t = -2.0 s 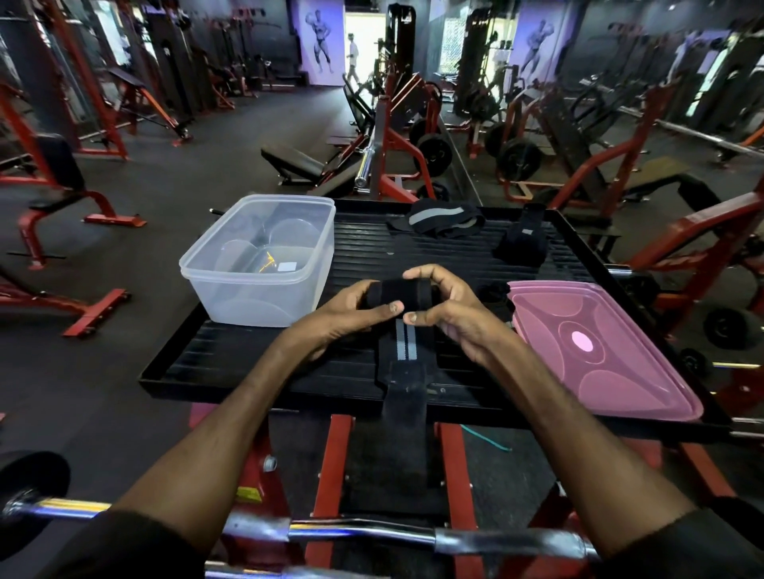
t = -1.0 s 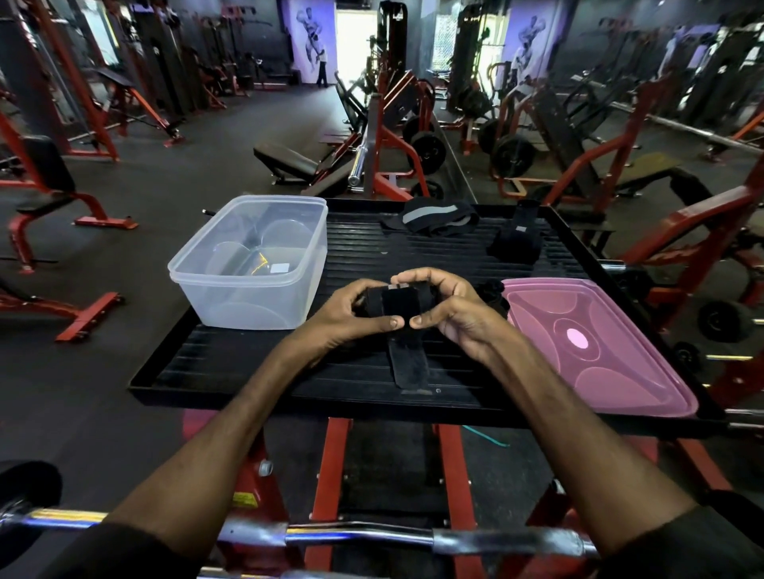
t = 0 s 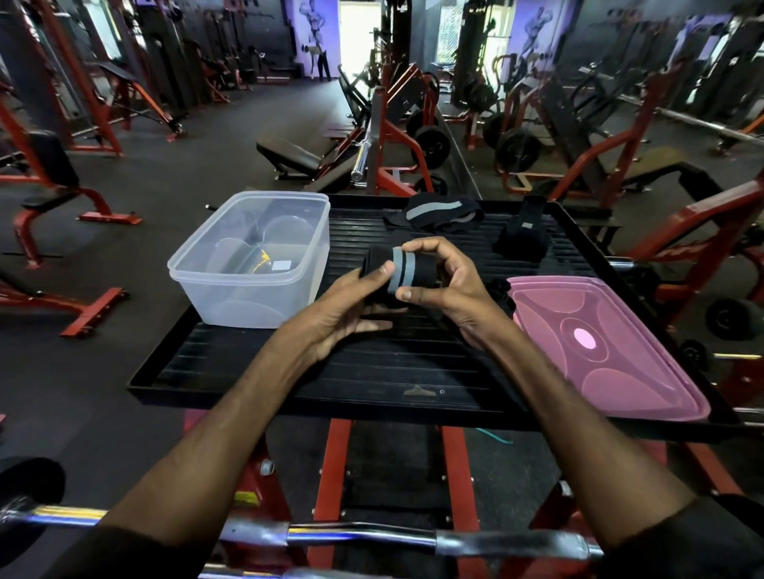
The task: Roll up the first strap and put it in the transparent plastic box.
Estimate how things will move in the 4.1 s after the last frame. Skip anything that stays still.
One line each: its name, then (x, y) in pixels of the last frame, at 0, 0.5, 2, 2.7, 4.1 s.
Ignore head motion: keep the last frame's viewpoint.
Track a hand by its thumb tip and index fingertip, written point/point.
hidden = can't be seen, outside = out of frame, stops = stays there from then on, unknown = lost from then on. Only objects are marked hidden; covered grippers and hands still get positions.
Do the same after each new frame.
black strap with two grey stripes: (400, 272) (399, 277) (388, 316) (215, 202) (233, 280)
black strap with two grey stripes: (498, 293) (498, 293) (470, 301) (272, 191) (270, 270)
left hand: (394, 274)/(399, 271) (408, 311)/(391, 263) (408, 353)/(393, 312) (245, 231)/(229, 201) (273, 240)/(273, 238)
right hand: (399, 297)/(407, 257) (404, 285)/(396, 259) (456, 342)/(460, 291) (272, 230)/(270, 182) (279, 256)/(264, 247)

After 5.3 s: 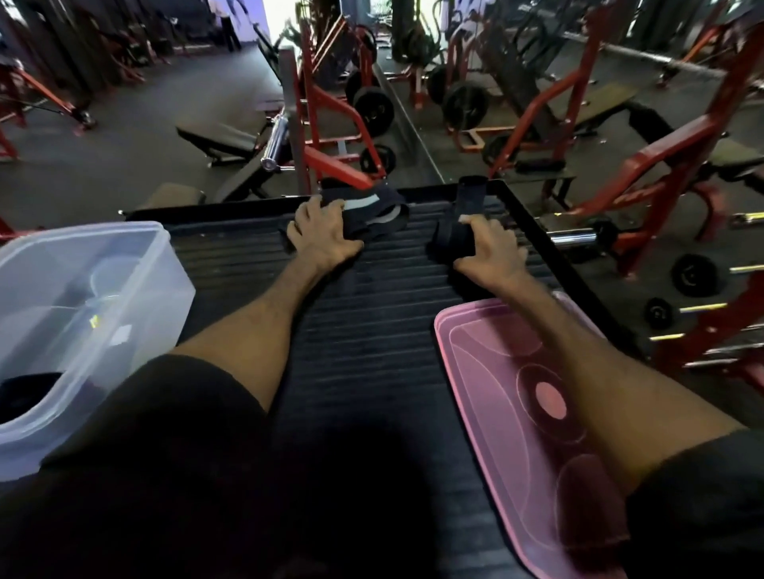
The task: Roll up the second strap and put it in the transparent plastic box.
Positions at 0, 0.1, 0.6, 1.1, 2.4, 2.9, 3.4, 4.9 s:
black strap with one grey stripe: (455, 233) (454, 232) (449, 230) (410, 218) (373, 424) (386, 423) (393, 413) (355, 379)
black strap with one grey stripe: (362, 209) (365, 209) (359, 206) (280, 242) (139, 471) stops
left hand: (362, 243)/(341, 204) (363, 240)/(340, 197) (360, 238)/(334, 230) (296, 283)/(250, 278) (313, 392)/(326, 370) (375, 386)/(350, 359) (376, 390)/(357, 384) (335, 317)/(362, 296)
right hand: (460, 264)/(463, 223) (457, 263)/(459, 225) (441, 260)/(452, 226) (398, 254)/(410, 200) (363, 340)/(363, 333) (411, 284)/(410, 280) (456, 262)/(458, 259) (356, 167)/(363, 192)

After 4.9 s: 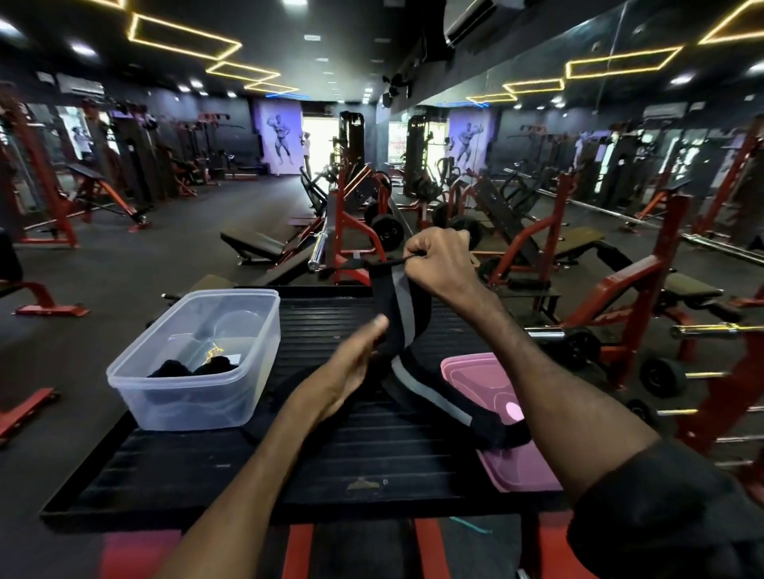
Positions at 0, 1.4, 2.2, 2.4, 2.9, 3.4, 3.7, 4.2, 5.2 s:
black strap with one grey stripe: (408, 358) (394, 425) (409, 408) (410, 408) (409, 403) stops
left hand: (401, 328)/(408, 327) (399, 386)/(398, 381) (410, 331)/(411, 320) (409, 336)/(410, 326) (406, 347)/(406, 331) (407, 339)/(405, 319) (402, 344)/(407, 321) (420, 346)/(406, 326) (409, 367)/(407, 337)
right hand: (418, 264)/(419, 274) (429, 308)/(432, 317) (425, 312)/(417, 308) (420, 323)/(417, 319) (419, 346)/(421, 326) (424, 326)/(420, 313) (418, 325)/(413, 338) (421, 340)/(413, 330) (424, 347)/(418, 343)

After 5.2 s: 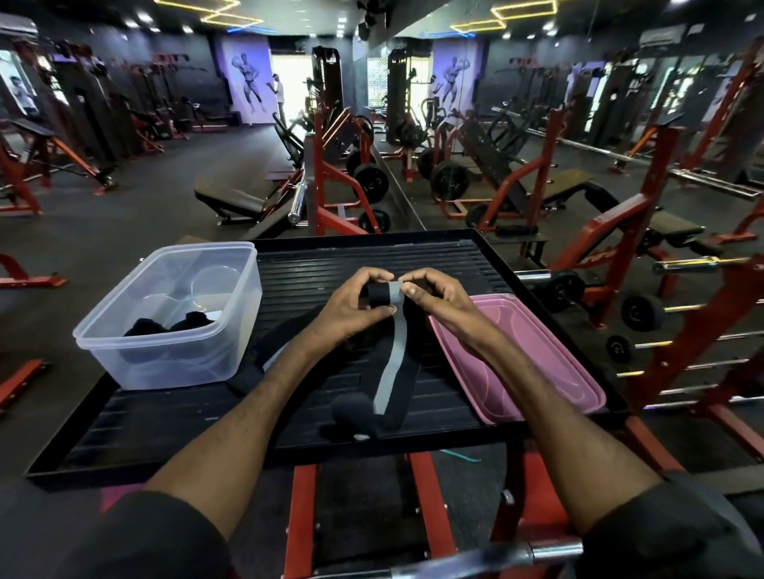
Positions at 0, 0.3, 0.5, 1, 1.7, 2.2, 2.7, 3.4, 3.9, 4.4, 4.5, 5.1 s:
black strap with one grey stripe: (395, 346) (397, 344) (398, 344) (391, 341) (401, 339) (404, 342) (399, 346) (406, 354) (408, 349) (407, 339) (404, 339) (406, 323)
left hand: (394, 312)/(391, 282) (396, 314)/(395, 292) (397, 322)/(393, 296) (389, 300)/(383, 279) (401, 282)/(393, 275) (409, 324)/(390, 293) (409, 329)/(399, 297) (406, 305)/(397, 276) (407, 320)/(406, 314) (413, 345)/(401, 307) (411, 343)/(399, 303) (392, 299)/(413, 309)
right hand: (408, 290)/(402, 287) (410, 310)/(408, 292) (415, 322)/(409, 300) (412, 276)/(406, 291) (414, 287)/(407, 276) (419, 328)/(389, 291) (415, 288)/(400, 317) (411, 298)/(405, 294) (417, 314)/(410, 296) (415, 296)/(410, 319) (414, 294)/(407, 323) (413, 313)/(408, 287)

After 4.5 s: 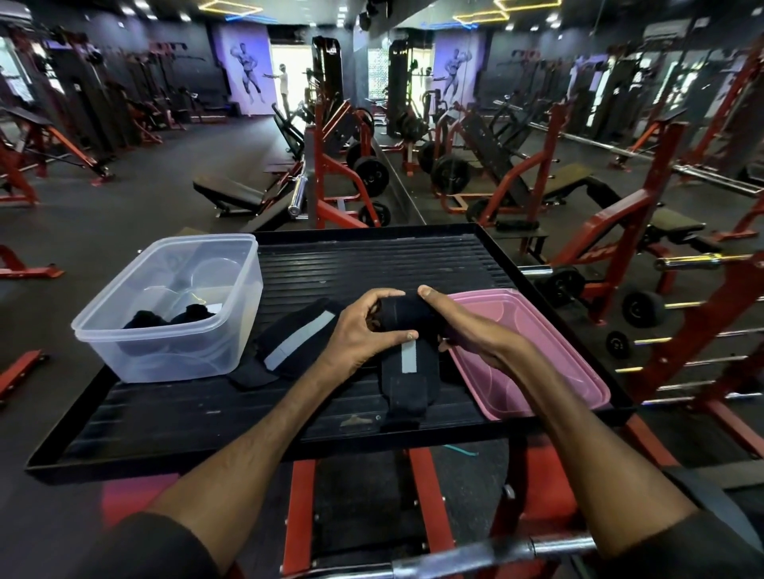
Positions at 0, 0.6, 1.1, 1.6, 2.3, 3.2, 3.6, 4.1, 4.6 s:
black strap with one grey stripe: (408, 334) (410, 321) (412, 313) (407, 315) (428, 307) (419, 304) (423, 297) (417, 286) (409, 302)
left hand: (415, 338)/(403, 298) (397, 293)/(417, 304) (409, 310)/(406, 297) (405, 321)/(398, 294) (425, 319)/(410, 288) (418, 308)/(404, 282) (426, 311)/(410, 295) (413, 293)/(404, 284) (339, 289)/(336, 266)
right hand: (419, 289)/(410, 318) (417, 307)/(412, 281) (424, 301)/(418, 268) (420, 292)/(411, 296) (437, 336)/(434, 296) (435, 310)/(428, 270) (442, 321)/(425, 273) (419, 300)/(414, 280) (400, 313)/(407, 296)

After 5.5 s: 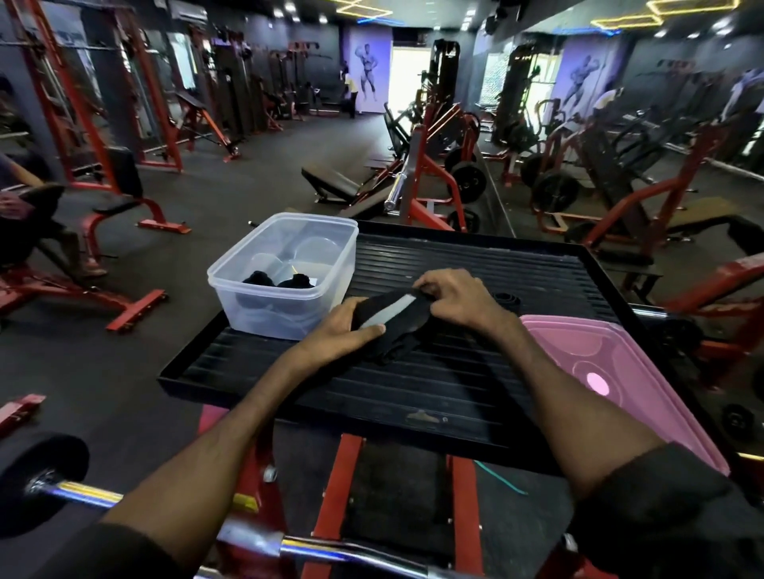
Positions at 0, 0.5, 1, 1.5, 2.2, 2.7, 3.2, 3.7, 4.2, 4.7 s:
black strap with one grey stripe: (392, 318) (402, 291) (405, 289) (413, 286) (399, 191) (384, 154) (428, 165) (424, 318) (434, 355) (430, 343)
left hand: (386, 325)/(373, 308) (390, 243)/(395, 252) (399, 244)/(401, 252) (427, 224)/(427, 233) (425, 183)/(408, 146) (403, 107)/(394, 145) outside/(445, 12) (444, 200)/(452, 211) (433, 266)/(438, 265) (404, 261)/(408, 258)
right hand: (433, 307)/(413, 288) (426, 296)/(427, 240) (413, 359)/(416, 328) (402, 324)/(403, 308) (380, 126)/(385, 95) (410, 77)/(391, 49) outside (446, 192)/(458, 205) (443, 255)/(436, 239) (432, 265)/(430, 250)

